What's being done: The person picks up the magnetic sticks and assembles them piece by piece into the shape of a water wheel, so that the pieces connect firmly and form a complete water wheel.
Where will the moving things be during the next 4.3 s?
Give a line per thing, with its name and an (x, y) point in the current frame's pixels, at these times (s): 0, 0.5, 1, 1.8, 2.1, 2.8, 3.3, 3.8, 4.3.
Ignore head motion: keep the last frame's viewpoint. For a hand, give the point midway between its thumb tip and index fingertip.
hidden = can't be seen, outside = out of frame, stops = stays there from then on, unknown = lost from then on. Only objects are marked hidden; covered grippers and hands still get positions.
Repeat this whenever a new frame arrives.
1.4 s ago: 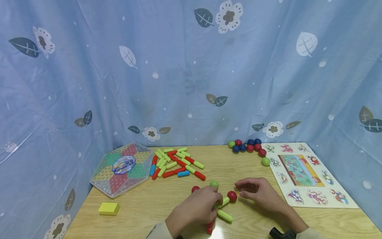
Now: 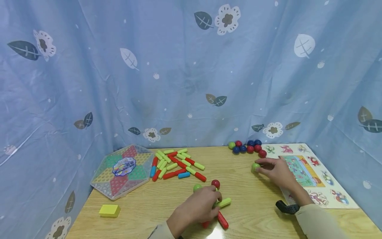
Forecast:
red magnetic ball: (215, 184) (217, 186) (216, 185) (212, 184) (204, 186) (196, 189) (192, 192) stops
green magnetic ball: (255, 167) (238, 194) (234, 198) (231, 194) (224, 189) (214, 184) (210, 183) stops
red magnetic ball: (262, 153) (262, 153) (262, 153) (262, 153) (262, 153) (262, 153) (254, 164) (238, 190) (234, 193)
right hand: (257, 167) (240, 192) (237, 197) (263, 169) (272, 157) (264, 152) (257, 163) (240, 189) (236, 192)

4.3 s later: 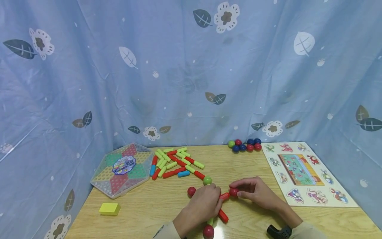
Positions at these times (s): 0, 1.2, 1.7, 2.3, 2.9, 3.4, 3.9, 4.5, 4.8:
magnetic stick wheel assembly: (212, 204) (213, 205) (215, 208) (217, 210) (220, 211) (220, 208) (221, 207) (223, 206) (224, 205)
red magnetic ball: (192, 192) (190, 193) hidden hidden (193, 207) hidden hidden hidden (201, 213)
green magnetic ball: (207, 181) (206, 182) (204, 186) (205, 188) (203, 190) (201, 190) (200, 190) (202, 189) (203, 190)
red magnetic ball: (233, 192) (229, 190) (229, 190) (230, 190) (227, 187) (224, 185) (223, 184) (226, 182) (227, 183)
red magnetic ball: (258, 147) (258, 147) (258, 147) (257, 148) (250, 183) (245, 199) (243, 205) (247, 202) (247, 203)
left hand: (221, 201) (219, 207) (222, 211) (226, 213) (232, 216) (230, 212) (229, 208) (229, 206) (210, 189)
right hand: (236, 191) (264, 157) (265, 145) (259, 147) (253, 182) (248, 197) (246, 204) (242, 199) (239, 200)

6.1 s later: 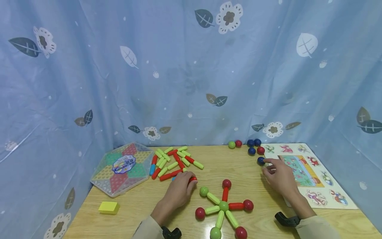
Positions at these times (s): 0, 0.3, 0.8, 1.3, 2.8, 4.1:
magnetic stick wheel assembly: (224, 206) (224, 206) (224, 205) (226, 205) (227, 201) (237, 199)
red magnetic ball: (200, 214) (200, 214) (200, 213) (201, 210) (204, 205) (214, 192)
green magnetic ball: (204, 191) (204, 191) (204, 191) (207, 188) (212, 183) (229, 178)
red magnetic stick: (193, 179) (194, 183) (195, 197) (203, 195) (208, 193) (221, 184)
left hand: (197, 182) (200, 185) (203, 199) (206, 197) (207, 204) (191, 179)
right hand: (265, 166) (243, 185) (234, 201) (232, 207) (232, 201) (238, 201)

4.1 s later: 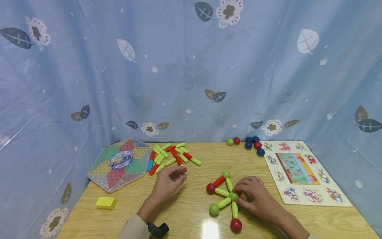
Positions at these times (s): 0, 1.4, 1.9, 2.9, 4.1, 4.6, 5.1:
red magnetic ball: (211, 189) (211, 187) (212, 186) (218, 176) (224, 174) stops
green magnetic ball: (226, 175) (228, 175) (229, 175) (239, 175) (246, 179) stops
red magnetic ball: hidden hidden hidden (249, 219) (240, 224) stops
red magnetic stick: (218, 181) (220, 181) (221, 180) (228, 175) (235, 177) stops
blue magnetic stick: hidden (210, 194) (212, 197) (215, 185) (217, 182) stops
red magnetic stick: (174, 169) (174, 169) (174, 169) (174, 169) (174, 169) (173, 170) (173, 180)
left hand: (188, 175) (211, 194) (211, 190) (212, 197) (163, 171) (170, 174) (176, 173)

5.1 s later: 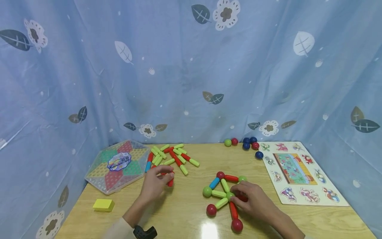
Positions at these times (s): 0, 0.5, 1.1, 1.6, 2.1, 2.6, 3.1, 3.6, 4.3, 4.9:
red magnetic ball: (220, 175) (220, 176) (223, 174) (223, 174) (225, 172) (242, 182) hidden hidden hidden hidden
green magnetic ball: (242, 179) (243, 180) (245, 181) (245, 181) hidden hidden hidden hidden hidden (252, 220)
red magnetic ball: hidden hidden hidden hidden hidden (244, 228) (238, 229) (235, 231) (233, 231) (231, 230)
red magnetic ball: (237, 226) (235, 226) (229, 225) (229, 224) (227, 220) (211, 214) (208, 207) (207, 208) (206, 205) (207, 211)
blue magnetic stick: (214, 183) (214, 183) (216, 180) (216, 180) (217, 177) (231, 180) stops
red magnetic stick: (165, 173) (204, 205) (207, 198) (209, 198) (209, 193) (213, 186) (217, 183) stops
red magnetic stick: (171, 181) (166, 170) (166, 170) (166, 170) (166, 170) (166, 170) (166, 170) (166, 170) (175, 174) (205, 197)
left hand: (174, 174) (206, 193) (207, 187) (210, 185) (210, 209) (207, 195) (191, 181) (166, 170) (180, 178) (206, 192)

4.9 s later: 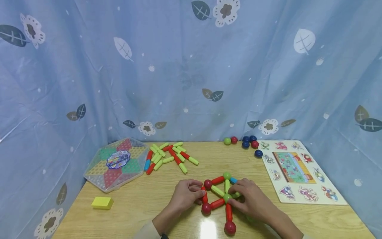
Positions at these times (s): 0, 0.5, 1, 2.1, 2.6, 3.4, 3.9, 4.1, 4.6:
green magnetic ball: (251, 219) (249, 221) (246, 225) (235, 226) (234, 226) (234, 226) (232, 225) (231, 226) (228, 224)
red magnetic ball: (230, 228) (227, 228) (221, 228) (210, 211) (210, 211) (210, 211) (208, 209) (208, 209) (206, 206)
red magnetic ball: (206, 209) (205, 209) (203, 205) (208, 186) (208, 186) (208, 185) (207, 185) stops
red magnetic stick: (218, 180) (218, 180) (221, 181) (234, 179) stops
red magnetic stick: (204, 195) (206, 196) (206, 193) (216, 180) stops
red magnetic stick: (150, 169) (150, 169) (150, 169) hidden hidden (205, 196) stops
left hand: (206, 190) (206, 187) (207, 185) (154, 170) (154, 178) (203, 188) (206, 185) (209, 185) (210, 184)

